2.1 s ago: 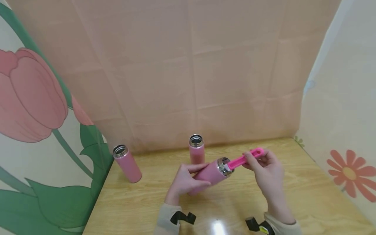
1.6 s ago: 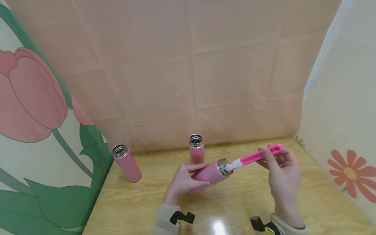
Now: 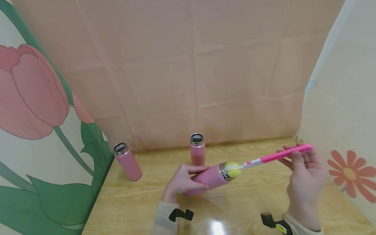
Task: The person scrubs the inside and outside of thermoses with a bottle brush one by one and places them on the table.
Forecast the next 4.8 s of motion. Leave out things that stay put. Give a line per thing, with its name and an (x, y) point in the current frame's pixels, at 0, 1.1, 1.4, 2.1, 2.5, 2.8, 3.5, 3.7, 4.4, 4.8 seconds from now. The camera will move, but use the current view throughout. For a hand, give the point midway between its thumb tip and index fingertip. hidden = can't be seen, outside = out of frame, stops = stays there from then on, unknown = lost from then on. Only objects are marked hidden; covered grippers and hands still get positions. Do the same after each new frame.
pink thermos: (209, 179) (202, 173) (204, 175) (207, 179) (207, 177) (207, 175) (206, 172) (205, 171) (202, 168) (203, 168)
bottle brush with pink handle and yellow sponge: (256, 162) (294, 149) (274, 148) (264, 157) (262, 153) (263, 152) (265, 151) (266, 150) (268, 157) (275, 159)
left hand: (216, 177) (209, 173) (212, 175) (215, 177) (215, 177) (215, 176) (213, 171) (212, 170) (210, 167) (209, 166)
right hand: (300, 146) (352, 154) (330, 150) (315, 147) (314, 146) (313, 146) (317, 147) (317, 147) (320, 149) (330, 150)

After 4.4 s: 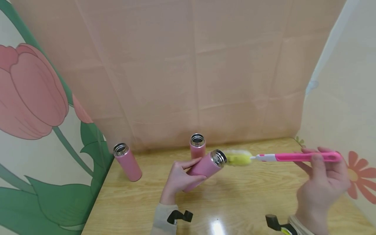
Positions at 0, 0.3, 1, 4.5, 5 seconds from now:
bottle brush with pink handle and yellow sponge: (270, 157) (277, 160) (278, 165) hidden hidden
left hand: (210, 167) (210, 167) (210, 167) (205, 154) (206, 155)
right hand: (323, 149) (333, 151) (334, 150) unknown

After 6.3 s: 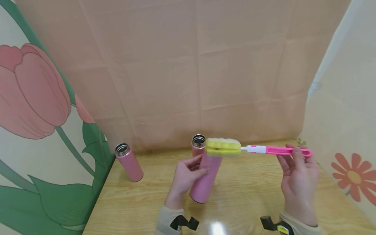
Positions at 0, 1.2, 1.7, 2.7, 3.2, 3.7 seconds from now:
bottle brush with pink handle and yellow sponge: (258, 149) (261, 149) (264, 150) (278, 153) (278, 156) hidden
left hand: (214, 162) (219, 168) (220, 171) (214, 162) (211, 160) unknown
right hand: (303, 147) (310, 147) (312, 148) (332, 150) (332, 152) unknown

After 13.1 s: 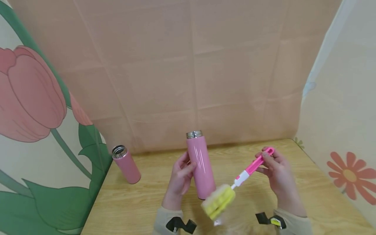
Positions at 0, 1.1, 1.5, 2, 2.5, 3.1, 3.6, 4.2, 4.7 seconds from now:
pink thermos: (201, 165) (208, 173) (205, 169) (198, 162) (192, 157) stops
bottle brush with pink handle and yellow sponge: (241, 178) (250, 152) (249, 151) (243, 163) (234, 176) stops
left hand: (204, 156) (216, 161) (210, 158) (201, 153) (193, 148) (192, 147) (193, 149) (190, 149) (190, 150)
right hand: (269, 152) (291, 148) (289, 149) (280, 150) (266, 156) (268, 158) stops

